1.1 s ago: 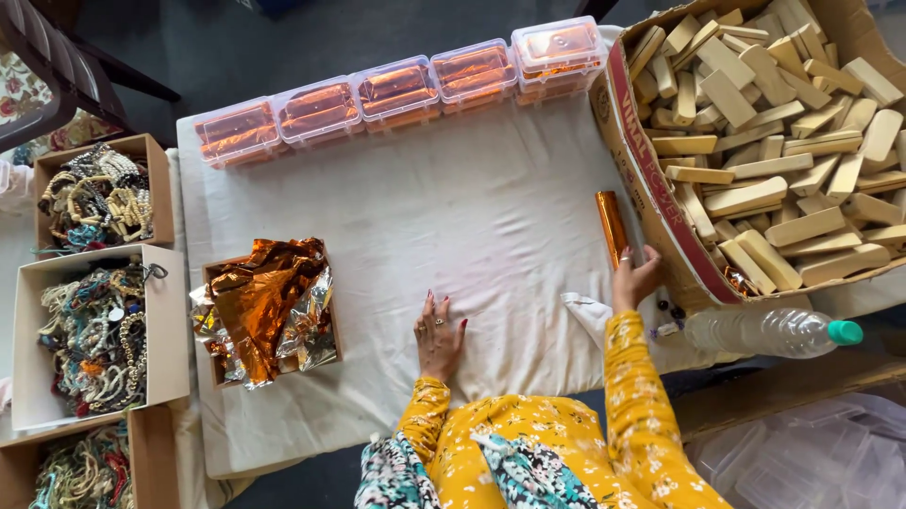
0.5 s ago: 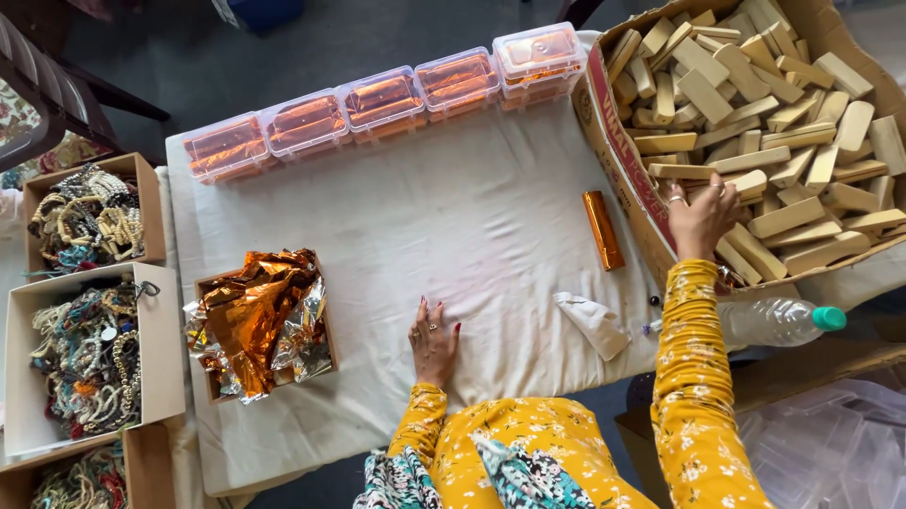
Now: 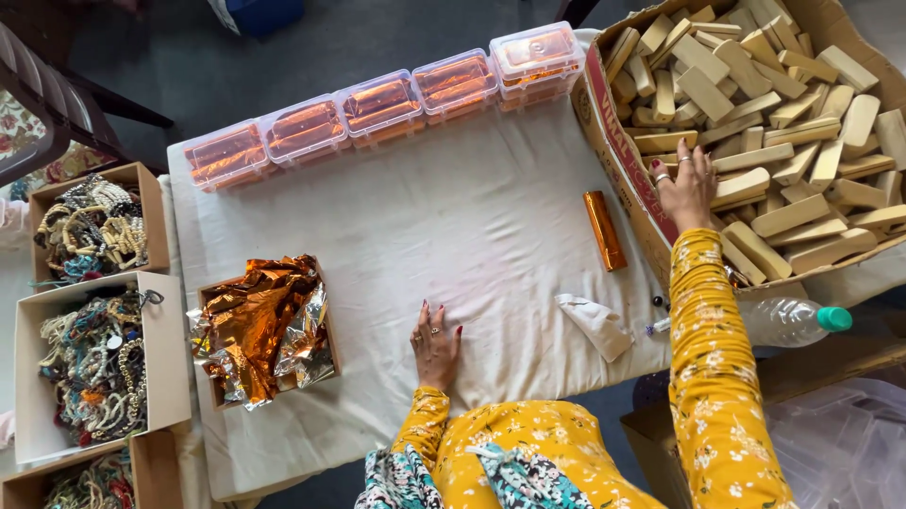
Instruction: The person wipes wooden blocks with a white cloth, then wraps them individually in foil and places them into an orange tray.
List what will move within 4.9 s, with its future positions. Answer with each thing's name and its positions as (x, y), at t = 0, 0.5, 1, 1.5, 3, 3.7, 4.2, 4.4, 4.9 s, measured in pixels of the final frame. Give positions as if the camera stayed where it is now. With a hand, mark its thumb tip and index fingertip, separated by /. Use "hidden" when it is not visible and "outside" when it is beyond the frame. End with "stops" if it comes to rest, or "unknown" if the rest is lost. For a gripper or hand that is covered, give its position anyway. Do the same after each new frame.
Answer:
pale wooden block with a lengthwise seam: (677, 168) (670, 162) (664, 156) (679, 144) (653, 155) (496, 269) (481, 297) (492, 300) (484, 295)
pale wooden block: hidden hidden hidden (662, 156) hidden (453, 286) (402, 312) (381, 322) (381, 322)
white cloth: (597, 325) (597, 325) (597, 325) (597, 325) (597, 325) (597, 325) (597, 325) (597, 325) (577, 313)
left hand: (460, 328)/(440, 306) (460, 325)/(442, 302) (459, 324)/(441, 301) (459, 325)/(441, 303) (459, 326)/(441, 304) (464, 285)/(467, 277) (423, 309)/(397, 287) (476, 320)/(468, 287) (474, 319)/(463, 304)
right hand: (656, 164)/(687, 136) (653, 162)/(701, 122) (645, 159)/(683, 135) (671, 153)/(698, 142) (650, 172)/(666, 156) (503, 282)/(505, 266) (494, 304)/(490, 287) (507, 302)/(505, 286) (576, 316)/(570, 300)

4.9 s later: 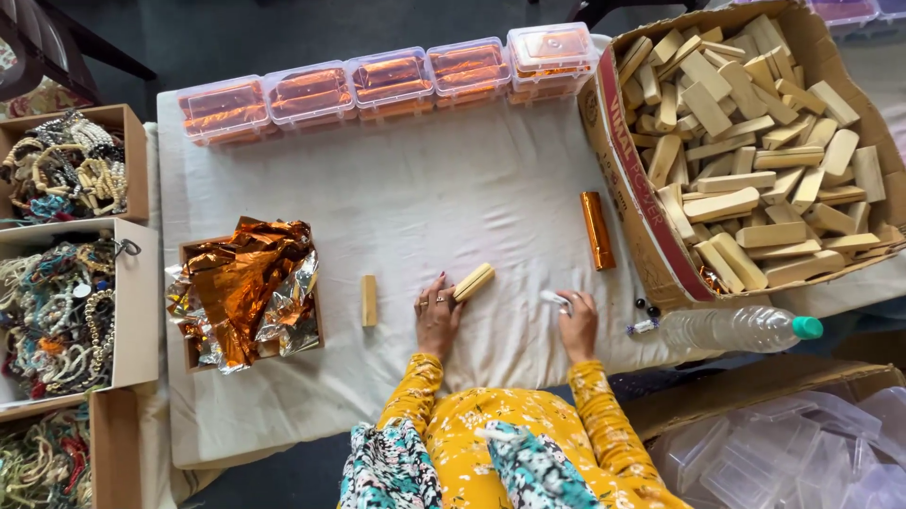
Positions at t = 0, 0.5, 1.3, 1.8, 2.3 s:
white cloth: (563, 304) (481, 277) stops
right hand: (562, 307)/(558, 291) (483, 292)/(467, 275) (482, 295)/(467, 284) (476, 295)/(480, 279) (492, 290)/(485, 273)

